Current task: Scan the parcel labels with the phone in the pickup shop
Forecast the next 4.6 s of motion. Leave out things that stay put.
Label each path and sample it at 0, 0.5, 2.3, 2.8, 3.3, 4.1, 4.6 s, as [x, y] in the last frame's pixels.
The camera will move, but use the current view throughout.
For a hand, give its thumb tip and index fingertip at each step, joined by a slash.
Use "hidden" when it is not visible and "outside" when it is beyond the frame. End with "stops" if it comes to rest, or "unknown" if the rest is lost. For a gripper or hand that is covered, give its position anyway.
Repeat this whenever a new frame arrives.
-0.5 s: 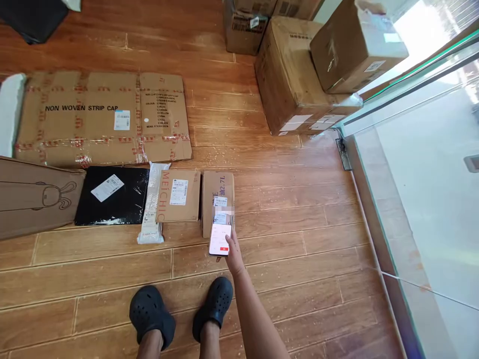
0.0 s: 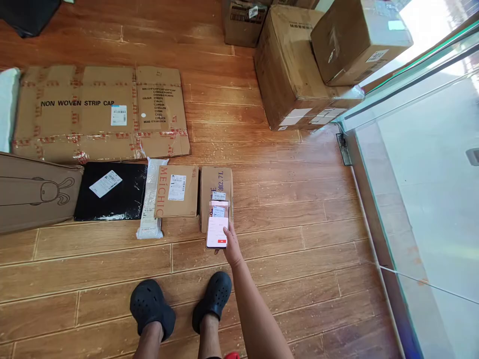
smartphone: [218, 225] [217, 229] [155, 209] [154, 208] [148, 210] [105, 224] [107, 257]
right hand: [223, 228]/[220, 219] [219, 241]/[221, 219] [154, 214]/[161, 203] [153, 212]/[160, 202] [146, 223]/[155, 202] [84, 263]/[122, 209] [95, 286]/[121, 240]

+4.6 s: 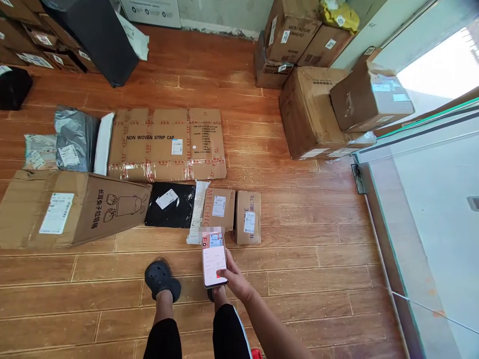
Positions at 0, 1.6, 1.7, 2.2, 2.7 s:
smartphone: [214, 257] [192, 245] [192, 244] [190, 245] [180, 253]
left hand: [172, 310]/[183, 306] [153, 309]/[166, 299] [163, 284]/[173, 279] [174, 264]/[182, 263] [168, 267]/[176, 257]
right hand: [216, 272]/[216, 248] [189, 252]/[195, 238] [189, 252]/[196, 238] [187, 259]/[194, 239] [177, 268]/[184, 246]

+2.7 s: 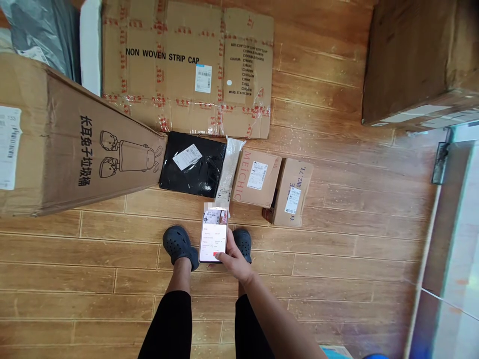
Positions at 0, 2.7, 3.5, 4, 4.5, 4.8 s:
smartphone: [214, 234] [168, 172] [188, 211] [199, 238] [116, 278] outside
right hand: [213, 257]/[217, 224] [163, 187]/[174, 170] [170, 231]/[203, 200] [185, 274]/[214, 218] [78, 343]/[146, 247] outside/[33, 249]

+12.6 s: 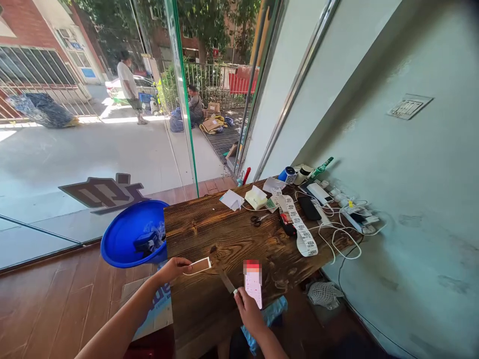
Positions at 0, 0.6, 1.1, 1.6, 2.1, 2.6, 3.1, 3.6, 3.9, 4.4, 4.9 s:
smartphone: [253, 283] [253, 283] [253, 283] [253, 283] [253, 283] [253, 283] [253, 281] [274, 295] [294, 312] [302, 328] [309, 333]
knife with wooden handle: [231, 286] [233, 282] [236, 280] [238, 283] [229, 296] [229, 261] [233, 236] stops
white-edged knife sheath: [198, 266] [203, 267] [205, 265] [206, 267] [210, 287] [220, 253] [225, 223] stops
left hand: [195, 266]/[192, 270] [198, 268]/[199, 269] [201, 265]/[200, 266] [202, 269]/[201, 270] [205, 286]/[205, 287] [211, 262]/[210, 254] [223, 294]/[220, 288] [276, 341]/[263, 281] [282, 352]/[264, 282] [284, 355]/[264, 287] [288, 358]/[270, 289]
right hand: [235, 292]/[233, 300] [240, 284]/[241, 298] [244, 282]/[245, 296] [244, 286]/[248, 300] [243, 308]/[247, 312] [234, 270]/[231, 265] [246, 299]/[262, 281] [276, 295]/[268, 282] [292, 306]/[282, 290] [299, 314]/[283, 304] [305, 316]/[284, 302]

